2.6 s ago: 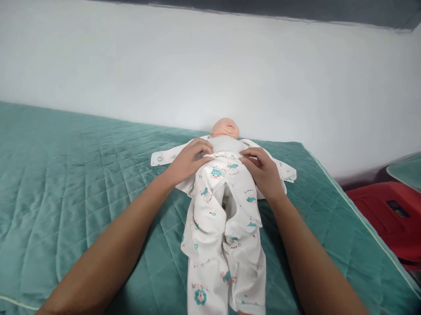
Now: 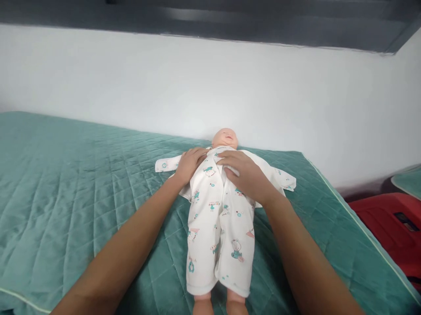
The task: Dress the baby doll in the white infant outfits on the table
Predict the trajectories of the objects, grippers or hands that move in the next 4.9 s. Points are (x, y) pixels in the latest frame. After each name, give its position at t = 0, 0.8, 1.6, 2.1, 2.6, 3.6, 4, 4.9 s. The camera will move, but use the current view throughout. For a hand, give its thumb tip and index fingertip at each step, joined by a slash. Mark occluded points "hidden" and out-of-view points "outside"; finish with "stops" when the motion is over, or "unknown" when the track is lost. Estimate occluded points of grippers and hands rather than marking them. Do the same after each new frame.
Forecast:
white printed baby pants: (222, 215) (221, 214) (221, 219) (222, 218) (221, 225) (220, 223) (221, 218) (222, 222)
left hand: (206, 155)/(211, 151) (202, 160)/(207, 154) (213, 289)/(219, 280) (206, 279)/(205, 283) outside (216, 309)/(228, 292) (228, 286)/(233, 281) (222, 301)/(227, 291)
right hand: (228, 168)/(216, 165) (231, 169)/(222, 172) (220, 181)/(222, 192) (227, 191)/(225, 201) (229, 190)/(223, 191) (237, 184)/(232, 181) (242, 180)/(237, 177) (235, 184)/(231, 177)

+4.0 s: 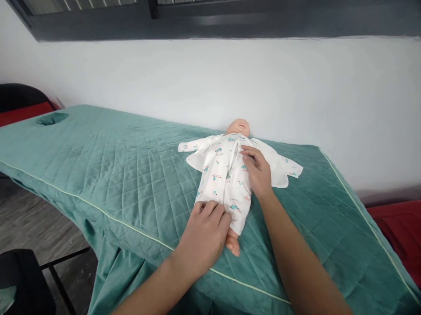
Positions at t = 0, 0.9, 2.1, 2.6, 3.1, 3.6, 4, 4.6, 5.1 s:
left hand: (225, 224)/(229, 222) (220, 228)/(224, 224) (211, 226)/(210, 235) (208, 160)/(207, 151) (213, 158)/(215, 150) (210, 176)/(217, 174) (212, 183)/(221, 177) (217, 182)/(219, 177) (219, 184)/(224, 173)
right hand: (245, 156)/(241, 154) (240, 160)/(237, 154) (241, 160)/(238, 154) (253, 154)/(253, 145) (247, 153)/(248, 144) (258, 165)/(256, 160) (252, 189)/(244, 184) (251, 189)/(248, 190) (248, 193)/(239, 192)

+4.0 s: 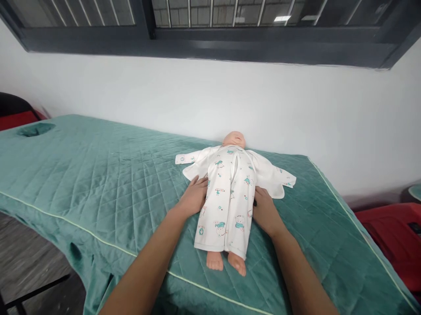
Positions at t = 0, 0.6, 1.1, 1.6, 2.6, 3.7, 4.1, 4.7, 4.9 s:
white printed baby shirt: (233, 167) (233, 167) (232, 167) (233, 168) (232, 168) (231, 169) (231, 172) (231, 176) (231, 172)
left hand: (210, 197)/(219, 190) (215, 196)/(218, 190) (218, 197)/(222, 185) (217, 190)/(219, 185) (206, 195)/(204, 202) (204, 196)/(205, 202) (194, 180)/(198, 177) (187, 162)/(188, 167) (210, 161)/(211, 167)
right hand: (250, 201)/(242, 196) (249, 201)/(247, 202) (246, 206)/(238, 205) (240, 206)/(233, 204) (245, 209)/(234, 208) (246, 207)/(241, 213) (265, 189)/(262, 191) (277, 187)/(280, 193) (256, 176)/(262, 179)

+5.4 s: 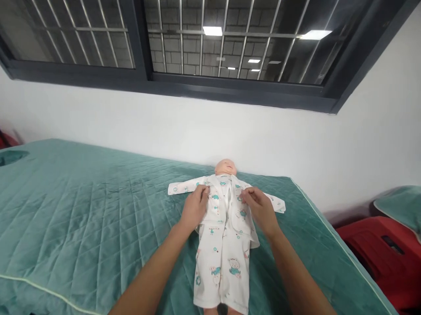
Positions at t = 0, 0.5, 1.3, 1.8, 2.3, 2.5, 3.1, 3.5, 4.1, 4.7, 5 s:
left hand: (207, 190)/(211, 192) (219, 171)/(222, 170) (224, 174)/(227, 176) (224, 176)/(225, 176) (225, 177)/(226, 175) (222, 179)/(226, 174) (220, 177)/(229, 175) (220, 178)/(229, 177) (220, 177)/(228, 176) (218, 175)/(223, 172) (218, 180)/(221, 178)
right hand: (243, 190)/(243, 196) (227, 178)/(233, 179) (231, 174)/(228, 176) (227, 178)/(227, 177) (226, 180)/(227, 178) (225, 180)/(227, 178) (228, 180)/(229, 177) (228, 178)/(230, 177) (231, 179)/(226, 179) (225, 182)/(220, 180) (232, 180)/(229, 177)

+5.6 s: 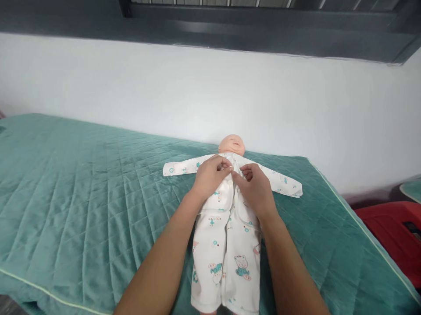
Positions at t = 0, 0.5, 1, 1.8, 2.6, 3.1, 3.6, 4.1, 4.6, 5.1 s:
left hand: (229, 168)/(231, 168) (237, 168)/(239, 170) (234, 167)/(235, 169) (233, 170)/(232, 172) (230, 171)/(234, 168) (229, 172)/(236, 168) (235, 187)/(233, 189) (235, 187)/(232, 189) (241, 186)/(239, 187) (242, 190)/(234, 189)
right hand: (233, 171)/(240, 170) (241, 172)/(242, 175) (239, 170)/(238, 169) (232, 176)/(235, 171) (233, 179)/(233, 168) (236, 185)/(238, 175) (238, 192)/(253, 206) (238, 184)/(246, 200) (241, 180)/(244, 199) (239, 181)/(239, 196)

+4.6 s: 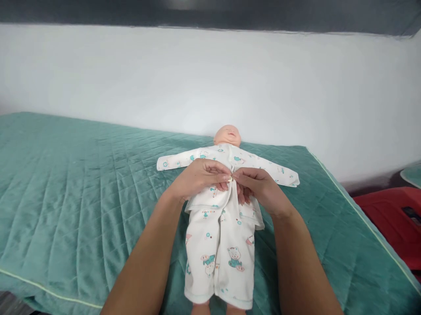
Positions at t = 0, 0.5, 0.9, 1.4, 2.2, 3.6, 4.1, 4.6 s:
left hand: (233, 176)/(232, 177) (234, 180)/(227, 180) (229, 186)/(228, 181) (219, 188)/(227, 181) (222, 187)/(229, 182) (225, 185)/(228, 189) (224, 182)/(224, 177) (221, 187)/(226, 175)
right hand: (234, 170)/(237, 190) (232, 172)/(233, 187) (232, 171)/(234, 183) (233, 172)/(235, 182) (229, 187)/(233, 181) (231, 181)/(231, 177) (229, 178)/(230, 178) (228, 179)/(229, 179)

